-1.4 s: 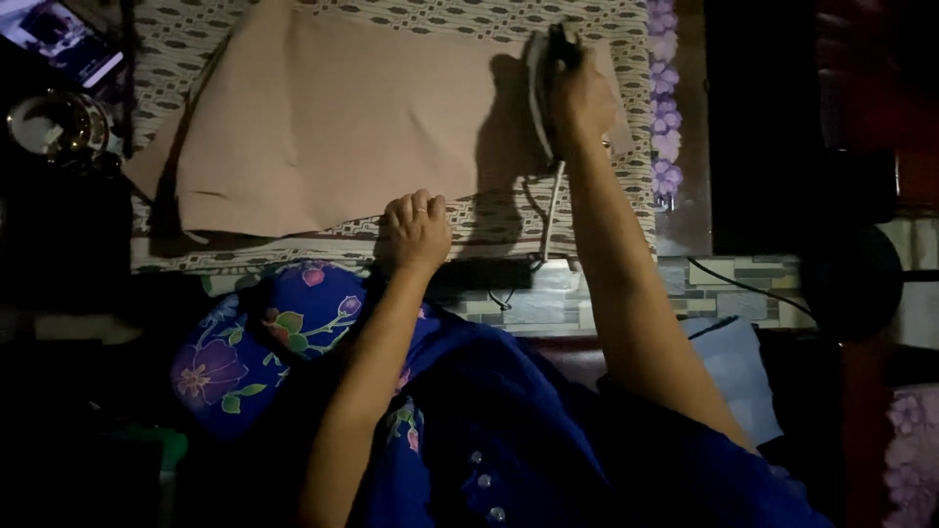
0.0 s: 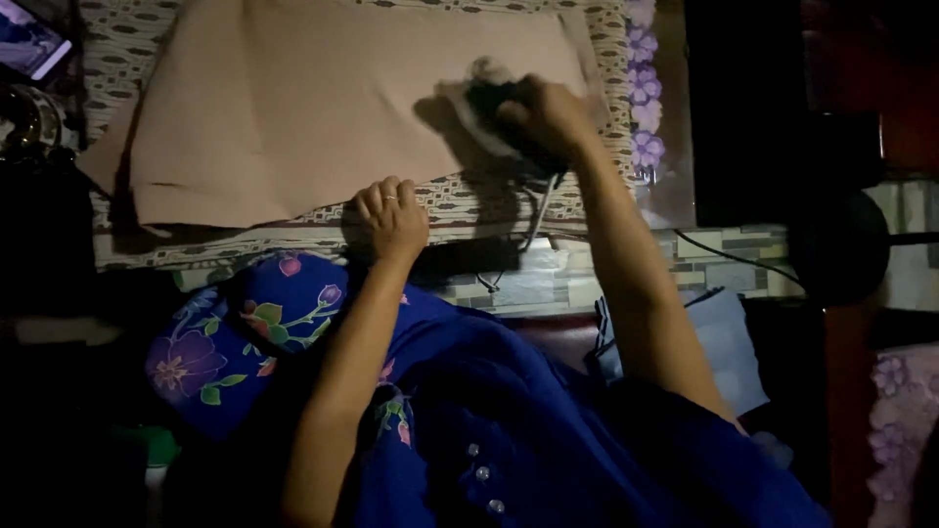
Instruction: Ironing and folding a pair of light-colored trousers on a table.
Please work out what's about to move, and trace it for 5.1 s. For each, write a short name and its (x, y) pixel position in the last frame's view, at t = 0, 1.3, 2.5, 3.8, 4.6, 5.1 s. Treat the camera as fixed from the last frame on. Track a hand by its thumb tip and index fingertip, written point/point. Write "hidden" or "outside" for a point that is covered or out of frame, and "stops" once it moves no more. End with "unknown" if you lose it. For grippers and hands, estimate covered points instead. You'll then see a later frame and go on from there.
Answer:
black electric iron: (506, 120) (617, 70) (656, 146) (663, 157) stops
light beige trousers: (345, 110) (345, 110) (345, 110) (345, 110) (309, 70) (282, 35)
left hand: (414, 201)/(408, 186) (472, 189)/(473, 170) (493, 202)/(496, 179) (185, 192)/(74, 175) (179, 191)/(153, 185) outside
right hand: (504, 110)/(521, 91) (633, 38)/(661, 31) (651, 167)/(683, 158) (390, 143)/(374, 122) (362, 120)/(365, 116) outside

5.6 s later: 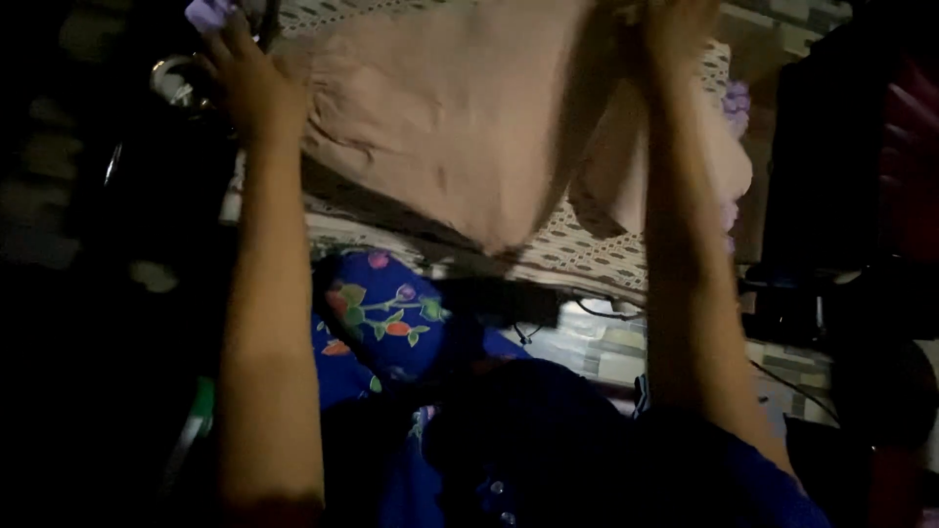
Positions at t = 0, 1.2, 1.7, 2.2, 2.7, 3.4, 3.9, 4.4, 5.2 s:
black electric iron: (778, 301) (778, 301) (778, 301) (778, 301) (778, 301) (778, 301) (778, 301) (778, 301) (747, 209)
light beige trousers: (491, 117) (481, 117) (526, 129) (520, 119) stops
left hand: (284, 67)/(256, 21) (486, 203)/(479, 161) (489, 216)/(501, 191) (495, 214)/(497, 205) (511, 225)/(520, 207) (550, 229)/(562, 214) (552, 238)/(559, 222) (623, 269)/(633, 239) (604, 224)/(601, 200)

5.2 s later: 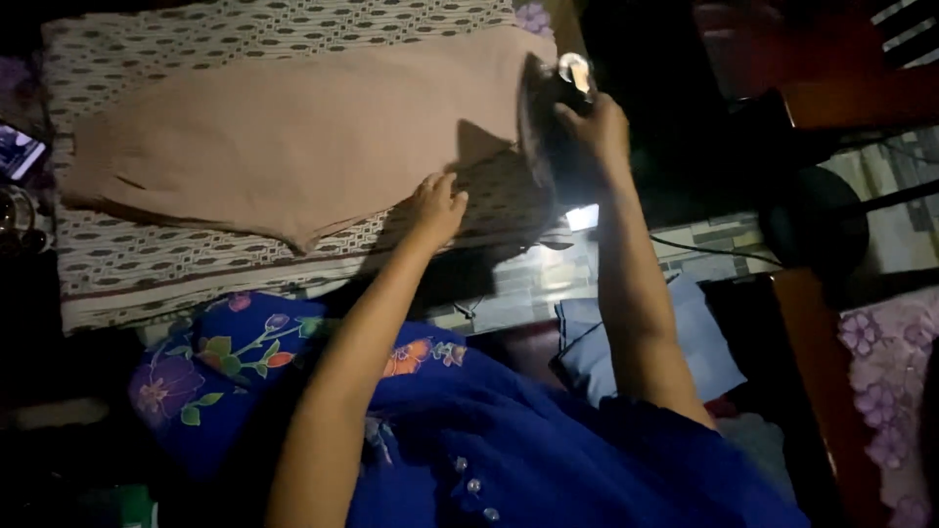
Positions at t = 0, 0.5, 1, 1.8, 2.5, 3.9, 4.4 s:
black electric iron: (558, 129) (481, 98) (474, 49) (452, 93) (407, 84) (477, 50) (369, 130)
left hand: (464, 193)/(453, 171) (449, 196)/(434, 172) (444, 204)/(437, 179) (432, 207)/(422, 184) (428, 212)/(423, 200) (432, 211)/(425, 187) (386, 221)/(369, 203)
right hand: (561, 106)/(584, 106) (491, 99)/(505, 90) (494, 53)/(511, 33) (477, 91)/(495, 88) (426, 77)/(439, 62) (499, 27)/(517, 22) (397, 113)/(413, 98)

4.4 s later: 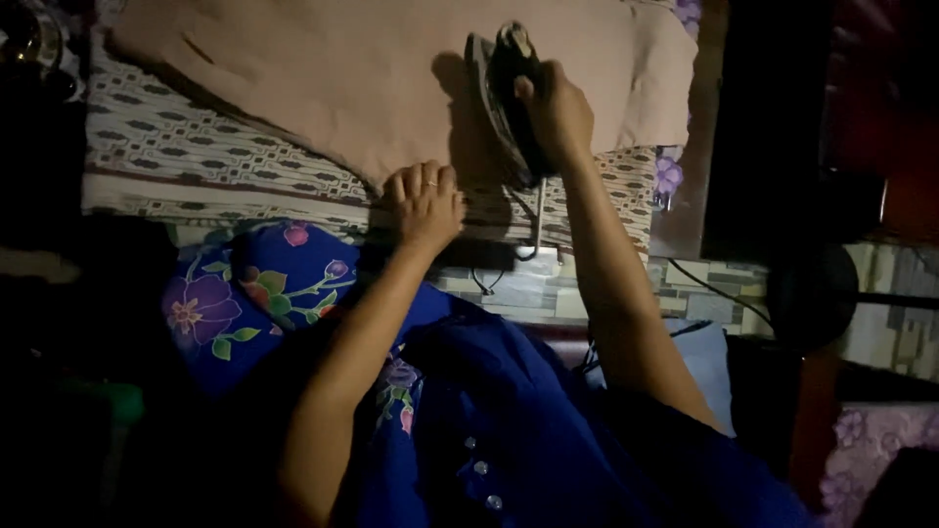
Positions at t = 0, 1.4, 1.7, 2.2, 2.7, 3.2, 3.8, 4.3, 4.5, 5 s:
black electric iron: (509, 103) (529, 75) (530, 75) (527, 83) (518, 101) (446, 125) (412, 129) (443, 136) (445, 138) (421, 132)
light beige trousers: (403, 73) (403, 73) (403, 73) (403, 73) (403, 73) (419, 69) (413, 67) (434, 66) stops
left hand: (459, 191)/(449, 166) (395, 149)/(395, 145) (406, 149)/(395, 146) (403, 155)/(392, 142) (404, 167)/(400, 157) (376, 168)/(360, 158) (367, 183)/(356, 179) (379, 176)/(375, 185) stops
right hand: (520, 81)/(541, 70) (549, 51)/(569, 50) (551, 55)/(572, 54) (552, 59)/(570, 52) (538, 79)/(548, 67) (462, 101)/(473, 85) (423, 111)/(441, 95) (453, 122)/(462, 98) (459, 126)/(469, 103) (436, 114)/(451, 98)

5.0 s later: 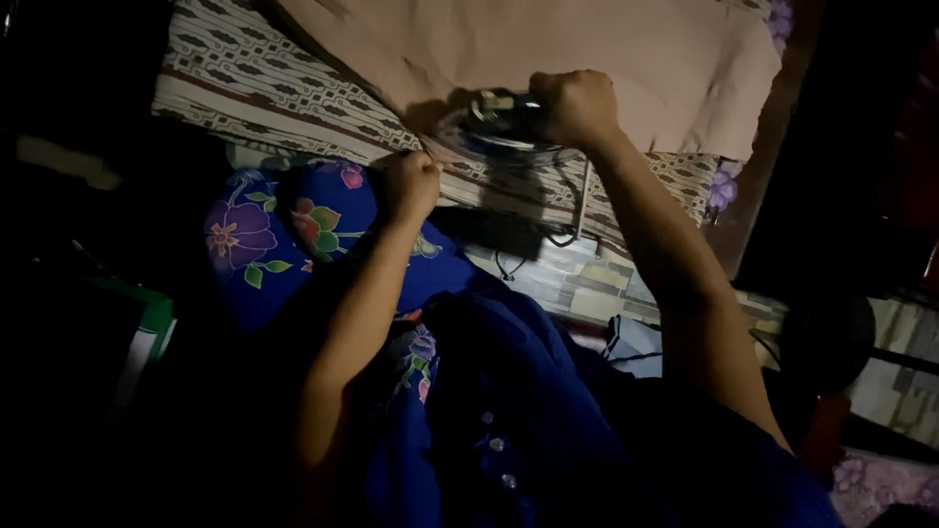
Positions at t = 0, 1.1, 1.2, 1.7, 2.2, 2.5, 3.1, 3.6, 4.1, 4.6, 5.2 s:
black electric iron: (499, 126) (480, 92) (532, 112) (575, 125) (437, 62) (430, 49) (401, 25) (378, 12) outside (434, 48) (483, 89)
light beige trousers: (514, 62) (524, 49) (515, 53) (515, 53) (515, 53) (521, 26) (529, 26) (523, 20) (517, 8) (529, 19) (498, 13)
left hand: (439, 162)/(432, 169) (447, 133)/(444, 136) (444, 115)/(441, 117) (430, 82)/(423, 72) (310, 28)/outside outside outside outside outside outside outside
right hand: (518, 111)/(536, 97) (499, 73)/(522, 70) (551, 97)/(575, 93) (598, 114)/(619, 110) (464, 44)/(482, 36) (458, 33)/(482, 32) (438, 9)/(447, 5) (393, 4)/outside outside (450, 34)/(475, 26) (502, 81)/(520, 68)

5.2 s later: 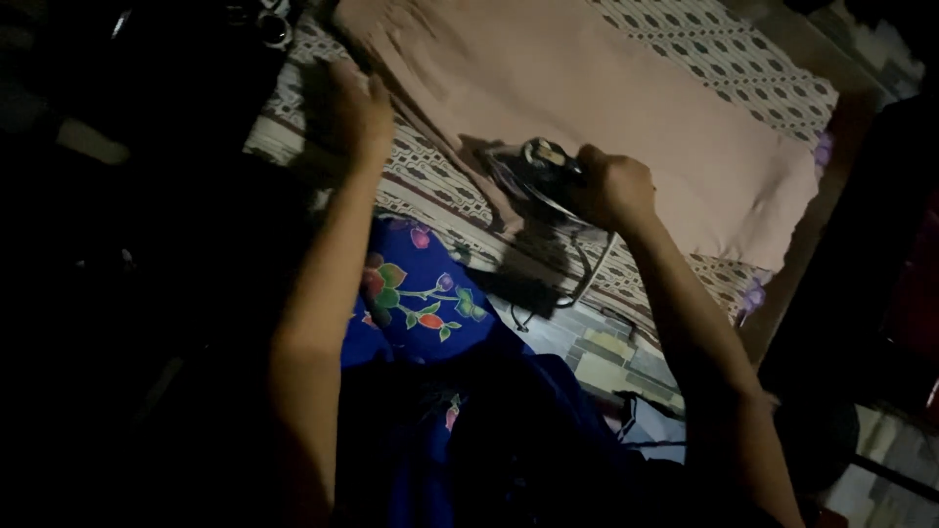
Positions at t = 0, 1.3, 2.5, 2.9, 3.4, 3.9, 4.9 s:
black electric iron: (546, 179) (511, 164) (438, 105) (462, 137) (447, 119) (443, 116) (457, 106)
left hand: (373, 67)/(356, 59) (395, 80)/(387, 95) (369, 92)/(365, 102) (356, 92)/(352, 90) (347, 88)/(352, 95) (344, 82)/(346, 103) (379, 75)/(354, 65)
right hand: (565, 176)/(584, 166) (525, 171)/(542, 145) (451, 104)/(476, 87) (471, 135)/(493, 110) (456, 116)/(482, 97) (453, 111)/(481, 92) (465, 95)/(493, 82)

